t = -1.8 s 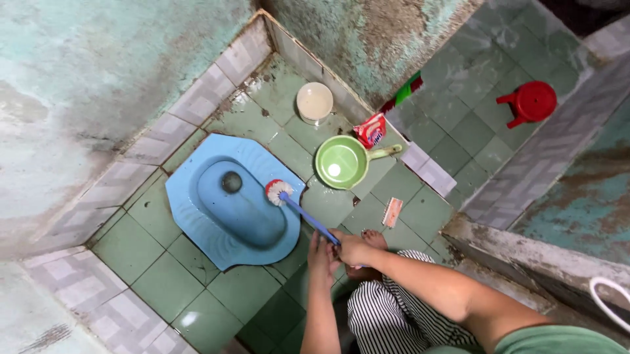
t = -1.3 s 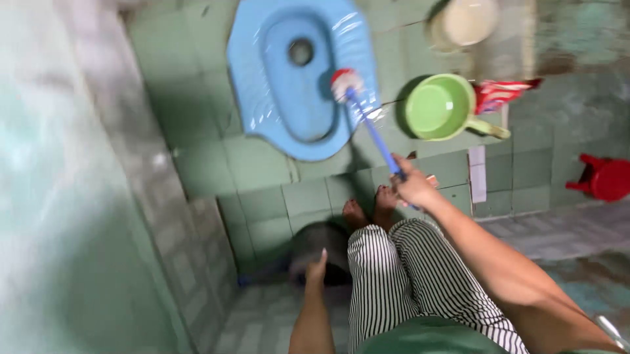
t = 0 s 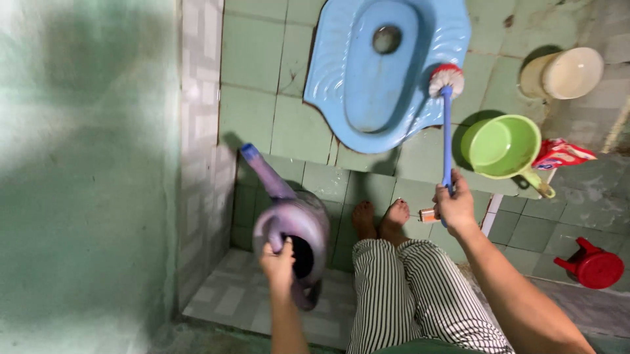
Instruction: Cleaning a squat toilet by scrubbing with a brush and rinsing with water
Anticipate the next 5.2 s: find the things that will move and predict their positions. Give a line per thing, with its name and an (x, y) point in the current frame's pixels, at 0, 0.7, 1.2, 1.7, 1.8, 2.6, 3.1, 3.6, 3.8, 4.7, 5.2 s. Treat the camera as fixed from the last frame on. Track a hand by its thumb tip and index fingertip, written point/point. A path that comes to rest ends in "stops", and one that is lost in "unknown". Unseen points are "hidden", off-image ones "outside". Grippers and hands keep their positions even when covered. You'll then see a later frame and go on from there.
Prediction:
blue-handled toilet brush with red and white bristles: (447, 133) (457, 140) (460, 145) (460, 127) (453, 121) (403, 131) (389, 140) (382, 118) (384, 78) (366, 116) (356, 93)
purple watering can: (293, 234) (226, 73) stops
left hand: (289, 240)/(284, 245) (204, 46)/(181, 44) (436, 151)/(451, 140) (477, 131)/(461, 130) (471, 134)/(456, 132) (418, 138)/(411, 138) (409, 142)/(397, 143) (400, 123)/(392, 125) (394, 93)/(383, 93) (388, 123)/(373, 124) (377, 103)/(364, 106)
right hand: (440, 184)/(451, 173) (446, 199)/(457, 180) (452, 198)/(458, 183) (485, 165)/(475, 170) (478, 168)/(471, 164) (428, 158)/(423, 170) (412, 161)/(410, 171) (410, 147)/(407, 154) (392, 124)/(389, 130) (399, 165)/(393, 170) (379, 140)/(379, 139)

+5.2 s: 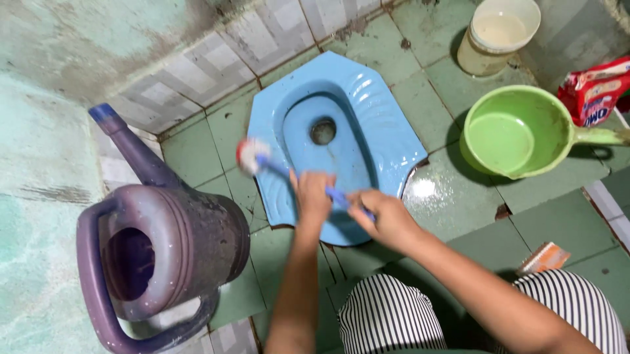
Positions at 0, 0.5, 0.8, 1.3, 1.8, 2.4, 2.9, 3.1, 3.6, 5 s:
blue-handled toilet brush with red and white bristles: (299, 179) (333, 108) (293, 149) (310, 151) (303, 181) (317, 165) (314, 150) (320, 168) (311, 180) (311, 164)
left hand: (337, 176)/(328, 188) (367, 142)/(354, 140) (339, 156)/(328, 160) (353, 166)/(345, 168) (346, 186)/(333, 195) (353, 181)/(340, 188) (349, 170)/(335, 178) (356, 191)/(346, 197) (349, 194)/(338, 205) (349, 182)/(338, 189)
right hand: (351, 209)/(352, 208) (359, 180)/(359, 159) (344, 194)/(338, 178) (359, 206)/(351, 184) (356, 224)/(348, 205) (357, 221)/(350, 202) (352, 209)/(345, 191) (361, 218)/(352, 202) (366, 224)/(353, 210) (356, 213)/(348, 197)

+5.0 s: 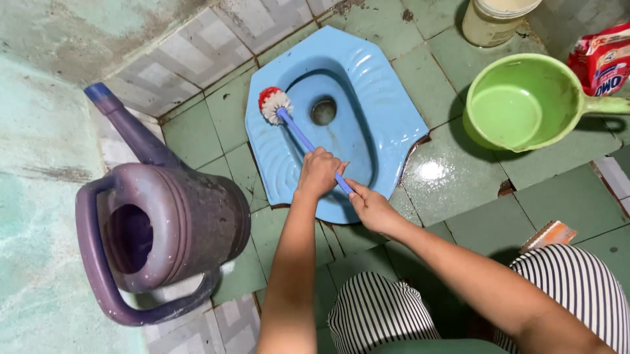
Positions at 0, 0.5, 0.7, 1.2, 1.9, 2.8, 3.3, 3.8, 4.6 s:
blue-handled toilet brush with red and white bristles: (307, 145) (321, 172) (343, 184) (343, 107) (394, 112) (376, 107) (427, 112) (342, 150) (371, 180)
left hand: (347, 163)/(336, 171) (356, 193)/(346, 199) (382, 202)/(370, 209) (384, 127)/(371, 135) (423, 150)/(410, 154) (410, 106)/(404, 121) (467, 127)/(440, 138) (373, 164)/(364, 171) (404, 192)/(389, 202)
right hand: (351, 193)/(344, 178) (366, 222)/(356, 210) (395, 236)/(384, 216) (391, 162)/(384, 147) (409, 198)/(412, 177) (418, 148)/(412, 139) (454, 192)/(452, 167) (373, 201)/(377, 198) (404, 233)/(405, 215)

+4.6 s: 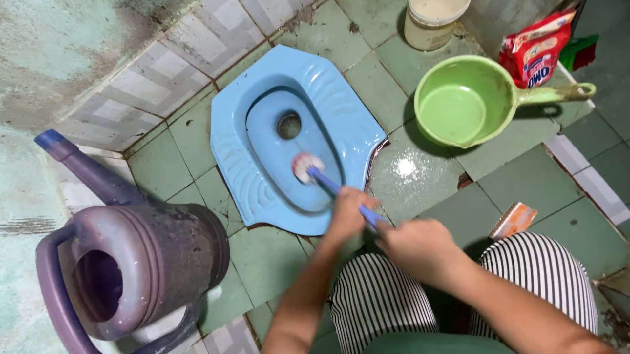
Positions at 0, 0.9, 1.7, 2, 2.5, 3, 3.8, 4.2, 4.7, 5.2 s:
blue-handled toilet brush with red and white bristles: (343, 194) (319, 158) (297, 156) (317, 152) (317, 157) (353, 164) (301, 168) (304, 196) (300, 157) (305, 155)
left hand: (377, 201)/(364, 211) (306, 114)/(307, 126) (278, 130)/(292, 150) (334, 142)/(328, 152) (325, 154)/(323, 158) (366, 153)/(367, 156) (342, 158)/(342, 168) (300, 198)/(313, 212) (317, 167)/(305, 164) (321, 161)/(324, 171)
right hand: (378, 244)/(378, 224) (272, 120)/(288, 143) (263, 119)/(288, 134) (302, 97)/(315, 133) (302, 93)/(315, 122) (382, 83)/(383, 119) (261, 206)/(280, 217) (258, 304)/(283, 293) (300, 202)/(297, 193) (308, 199)/(301, 185)

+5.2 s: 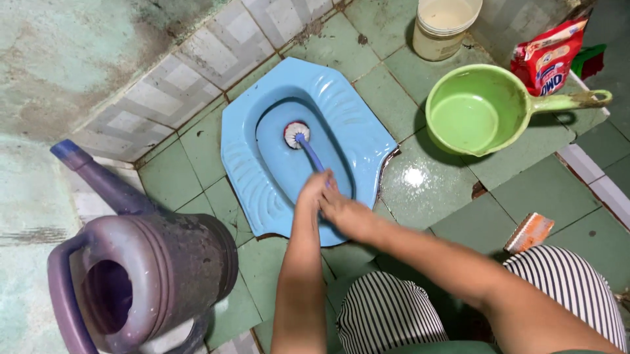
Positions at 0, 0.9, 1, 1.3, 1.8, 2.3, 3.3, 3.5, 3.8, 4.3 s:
blue-handled toilet brush with red and white bristles: (317, 165) (332, 165) (324, 158) (302, 134) (294, 136) (293, 131) (286, 140) (295, 141) (299, 140) (335, 174)
left hand: (333, 171)/(335, 181) (346, 168)/(352, 175) (330, 156)/(340, 162) (310, 166)/(293, 160) (317, 135)/(282, 108) (313, 131)/(285, 106) (308, 135)/(287, 115) (318, 134)/(297, 115) (329, 137)/(310, 120) (368, 180)/(356, 169)
right hand: (322, 208)/(315, 194) (344, 214)/(336, 202) (328, 195)/(329, 185) (296, 125)/(301, 122) (273, 122)/(287, 124) (274, 115)/(288, 117) (269, 126)/(278, 125) (283, 129)/(293, 130) (290, 136)/(299, 136) (356, 174)/(360, 172)

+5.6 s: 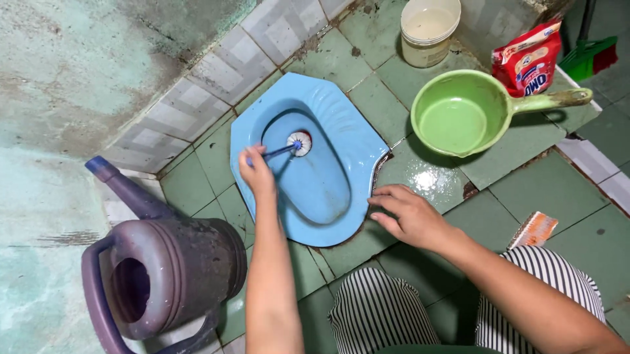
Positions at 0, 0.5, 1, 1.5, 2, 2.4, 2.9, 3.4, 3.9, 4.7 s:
blue-handled toilet brush with red and white bristles: (277, 152) (279, 140) (284, 142) (278, 138) (289, 145) (295, 169) (295, 182) (300, 188) (314, 230) (379, 153)
left hand: (250, 147)/(263, 152) (246, 122)/(264, 139) (256, 122)/(273, 141) (251, 128)/(271, 143) (273, 136)/(286, 155) (287, 179)/(298, 189) (232, 221)/(260, 223) (280, 208)/(295, 225) (262, 266)/(291, 272) (414, 267)/(384, 235)
right hand: (373, 218)/(370, 203) (410, 217)/(408, 208) (413, 227)/(413, 217) (418, 213)/(416, 204) (412, 193)/(410, 185) (392, 202)/(389, 192) (407, 210)/(404, 200) (412, 211)/(406, 201) (474, 172)/(464, 163) (395, 190)/(397, 184)

